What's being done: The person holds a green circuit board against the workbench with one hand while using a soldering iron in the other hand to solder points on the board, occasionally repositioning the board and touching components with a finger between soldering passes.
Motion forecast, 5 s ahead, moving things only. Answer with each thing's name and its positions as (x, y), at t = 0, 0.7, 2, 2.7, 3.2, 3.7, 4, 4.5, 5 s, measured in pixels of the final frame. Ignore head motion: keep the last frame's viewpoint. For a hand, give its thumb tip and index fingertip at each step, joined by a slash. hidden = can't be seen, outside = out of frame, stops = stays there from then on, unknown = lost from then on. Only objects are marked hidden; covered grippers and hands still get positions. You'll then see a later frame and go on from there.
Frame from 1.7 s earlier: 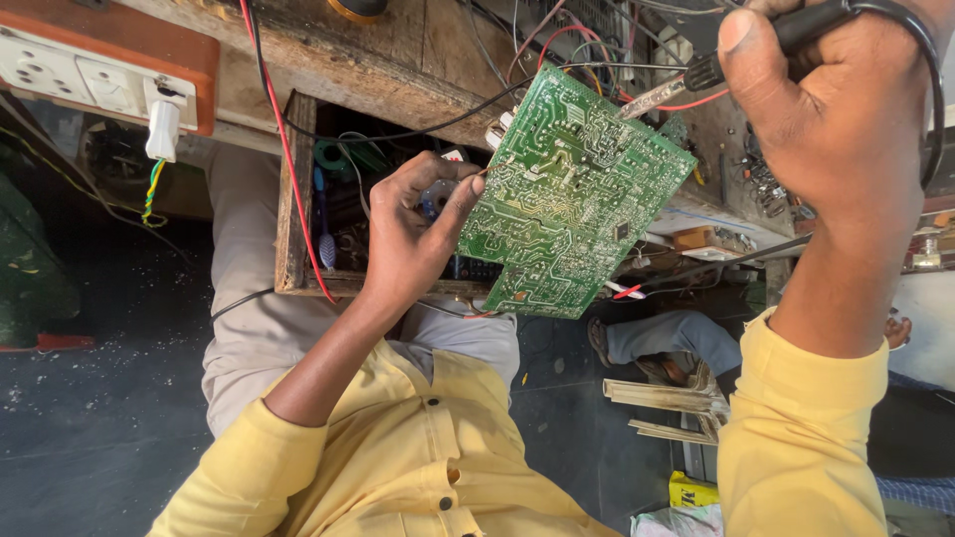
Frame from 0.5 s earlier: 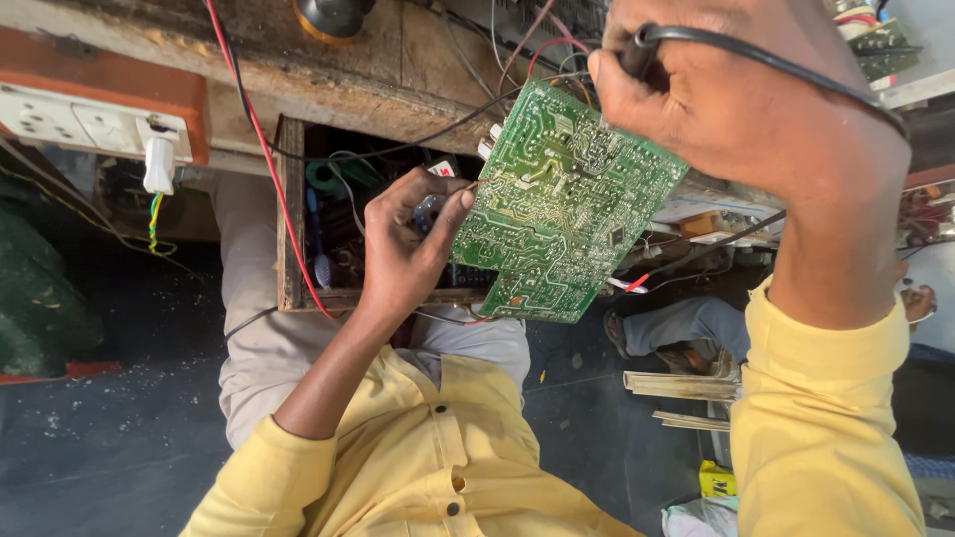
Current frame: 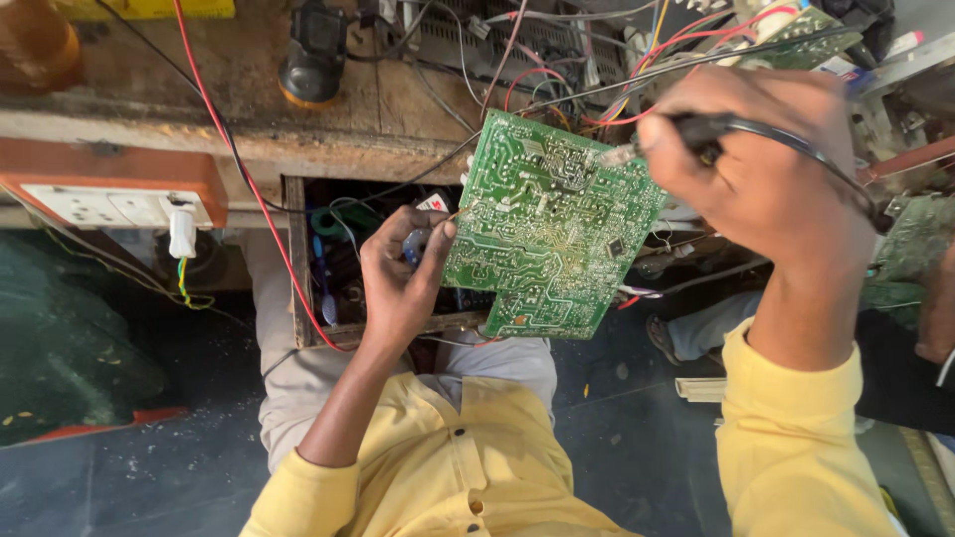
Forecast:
large green circuit board: (552, 227) (558, 230) (561, 234) (562, 233) (562, 231) (563, 230) (562, 231) (573, 234) (573, 234)
black-handled soldering iron: (679, 137) (674, 205) (677, 192) (670, 191) (662, 202) (663, 202) (685, 202) (673, 243) (698, 282)
small solder wire spool: (416, 246) (407, 246) (403, 250) (405, 248) (407, 248) (407, 248) (403, 247) (388, 247) hidden
left hand: (449, 224)/(446, 230) (443, 228)/(441, 231) (441, 227)/(435, 233) (440, 227)/(437, 233) (441, 227)/(439, 233) (442, 228)/(439, 234) (440, 228)/(436, 235) (420, 223)/(415, 225) (744, 453)/(743, 428)
right hand: (656, 125)/(679, 123) (720, 208)/(705, 207) (734, 187)/(704, 204) (728, 186)/(698, 204) (718, 205)/(693, 209) (718, 209)/(696, 210) (742, 215)/(709, 219) (733, 259)/(699, 259) (759, 297)/(721, 298)

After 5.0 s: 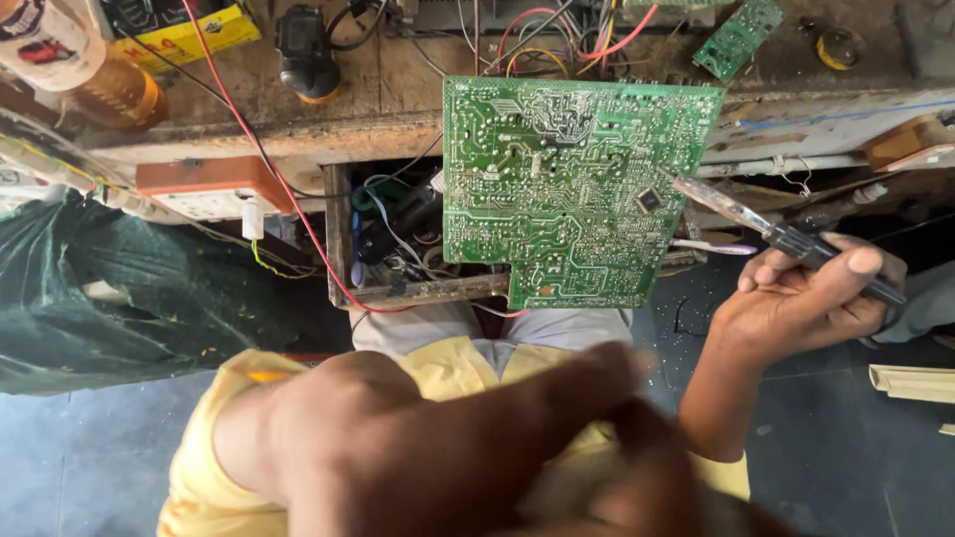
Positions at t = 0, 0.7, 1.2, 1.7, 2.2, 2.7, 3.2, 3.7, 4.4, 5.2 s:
black-handled soldering iron: (788, 239) (797, 248) (788, 250) (776, 247) (784, 241) (786, 240) (775, 234) (770, 235) (779, 236) (799, 199)
small solder wire spool: hidden hidden hidden hidden hidden hidden hidden hidden (473, 304) (410, 242)
left hand: (609, 458)/(610, 428) (613, 521)/(615, 477) (449, 455)/(438, 413) outside/(528, 521) outside outside outside/(665, 536) outside (513, 310)/(506, 251) (446, 217)/(443, 211)
right hand: (882, 258)/(830, 259) (890, 272)/(842, 269) (866, 277)/(823, 272) (860, 269)/(806, 263) (872, 262)/(821, 260) (878, 259)/(834, 258) (860, 252)/(823, 248) (858, 249)/(802, 256) (864, 262)/(825, 253) (788, 247)/(829, 205)

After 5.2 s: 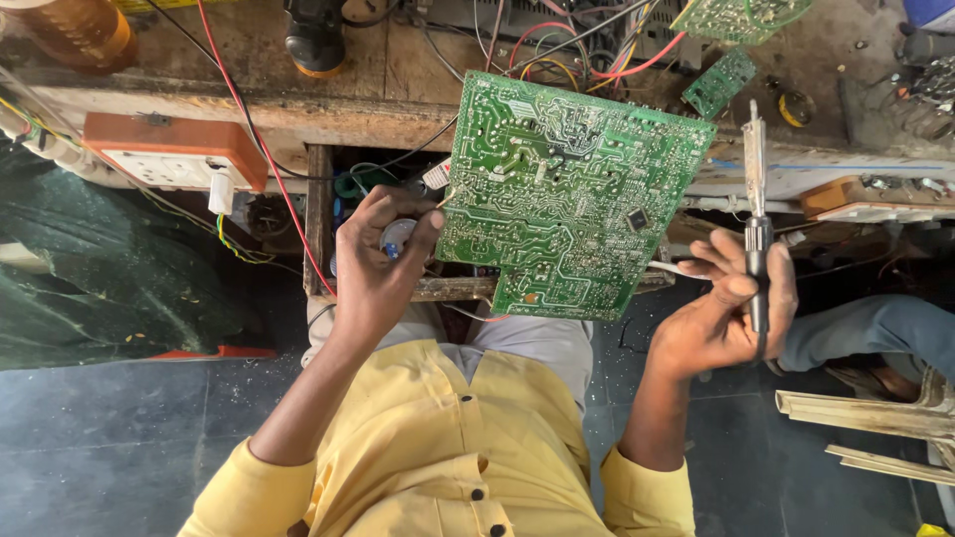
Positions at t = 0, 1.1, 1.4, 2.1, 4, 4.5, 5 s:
large green circuit board: (567, 195) (586, 240) (550, 204) (561, 190) stops
black-handled soldering iron: (757, 239) (679, 194) (710, 192) (716, 279) (835, 160) (837, 158) (850, 203)
small solder wire spool: (398, 240) (453, 349) (385, 230) hidden hidden hidden hidden
left hand: (438, 218)/(434, 212) (509, 305)/(498, 307) (422, 206)/(418, 198) (642, 304)/(654, 292) (770, 90)/(779, 71) unknown
right hand: (746, 280)/(779, 247) (618, 235)/(688, 189) (608, 231)/(702, 200) (661, 304)/(712, 302) (840, 170)/(839, 164) (836, 164)/(842, 160) (859, 217)/(838, 213)

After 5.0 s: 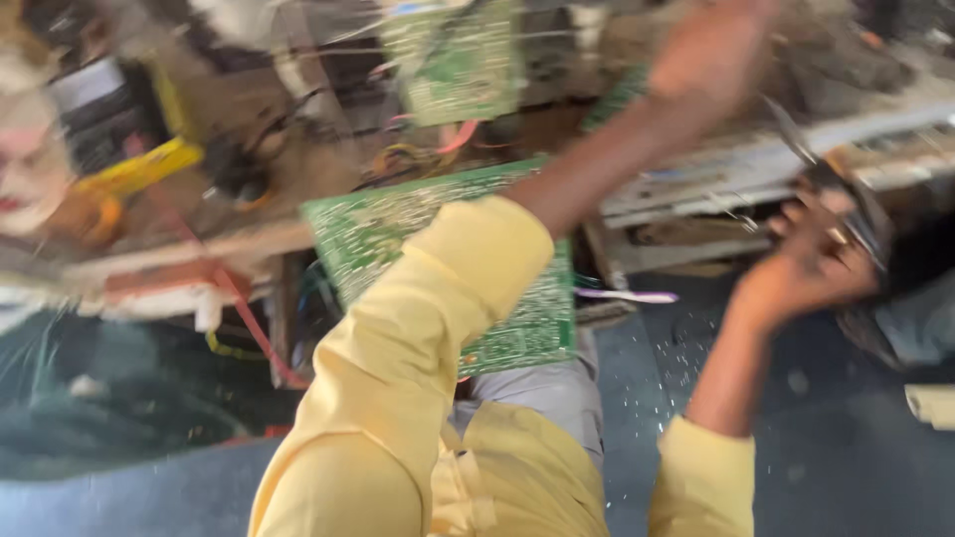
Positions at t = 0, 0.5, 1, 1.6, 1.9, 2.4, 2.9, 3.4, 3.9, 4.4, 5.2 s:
large green circuit board: (466, 261) (466, 261) (456, 270) (460, 270) (461, 268) (462, 269) (462, 268) (462, 268) (462, 268) (444, 273) (457, 257)
black-handled soldering iron: (824, 179) (705, 290) (558, 298) (527, 284) (527, 281) (526, 260) (522, 258) (522, 262) (521, 261) (552, 253) (343, 156)
small solder wire spool: hidden (387, 266) hidden hidden hidden hidden hidden hidden hidden (368, 256) (336, 299)
right hand: (835, 194)/(818, 191) (749, 331)/(747, 293) (574, 329)/(600, 292) (539, 310)/(563, 274) (539, 303)/(564, 270) (539, 276)/(561, 243) (534, 272)/(556, 239) (532, 276)/(555, 243) (533, 277)/(558, 244) (572, 266)/(596, 233) (318, 110)/(355, 119)

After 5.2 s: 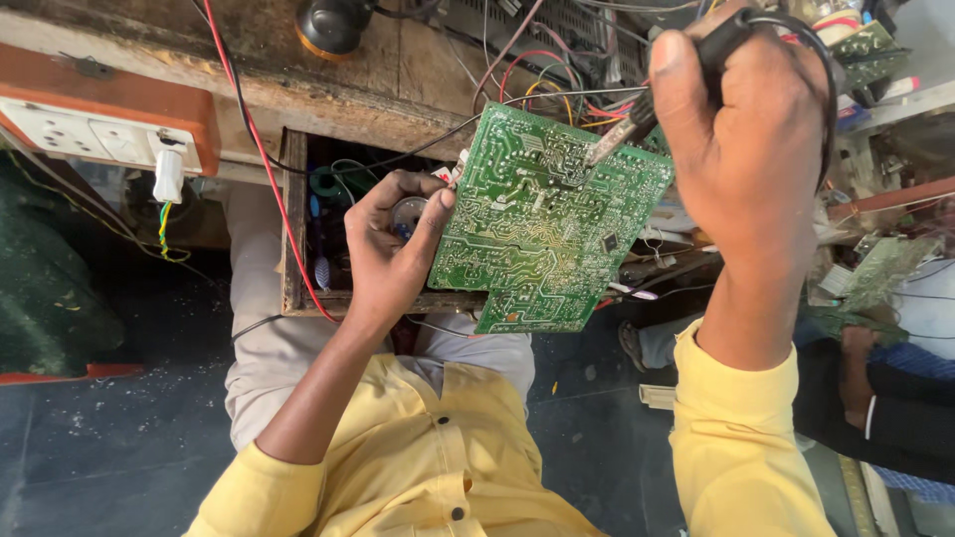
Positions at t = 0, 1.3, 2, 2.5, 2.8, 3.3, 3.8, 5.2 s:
black-handled soldering iron: (651, 107) (608, 91) (611, 104) (622, 93) (623, 94) (623, 98) (611, 89) (635, 102)
right hand: (688, 65)/(690, 85) (622, 29)/(647, 43) (615, 41)/(650, 57) (648, 33)/(654, 49) (650, 35)/(654, 49) (645, 36)/(658, 56) (619, 24)/(649, 52) (657, 46)/(681, 72)

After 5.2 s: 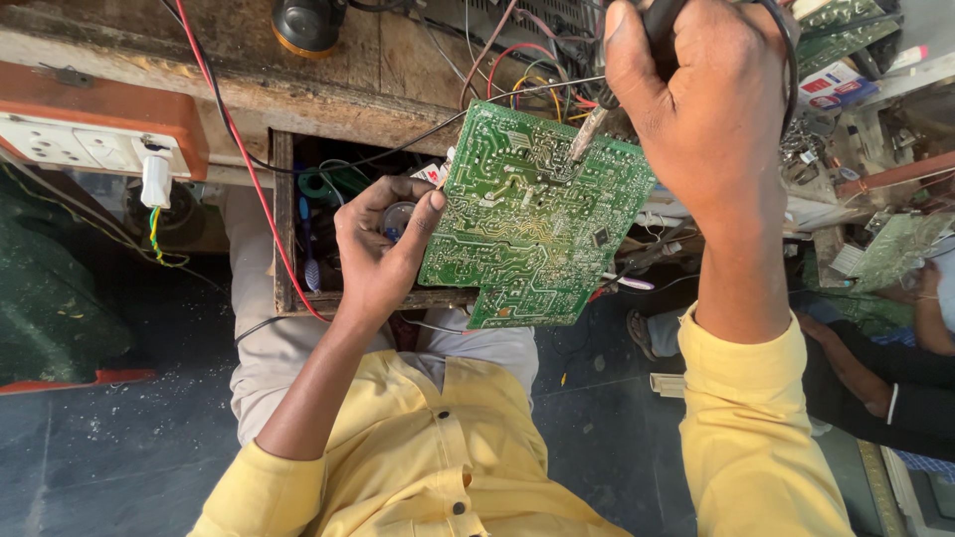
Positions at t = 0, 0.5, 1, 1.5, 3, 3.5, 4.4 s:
black-handled soldering iron: (615, 90) (621, 97) (720, 180) (684, 151) (675, 184) (642, 263) (635, 259)
left hand: (437, 197)/(435, 202) (437, 199)/(435, 203) (428, 197)/(423, 205) (418, 196)/(414, 206) (407, 197)/(401, 205) (403, 192)/(397, 201) (415, 192)/(410, 202)
right hand: (634, 30)/(660, 57) (639, 44)/(666, 82) (809, 139)/(753, 169) (755, 126)/(708, 150) (740, 179)/(696, 188) (650, 295)/(675, 268) (636, 284)/(658, 262)

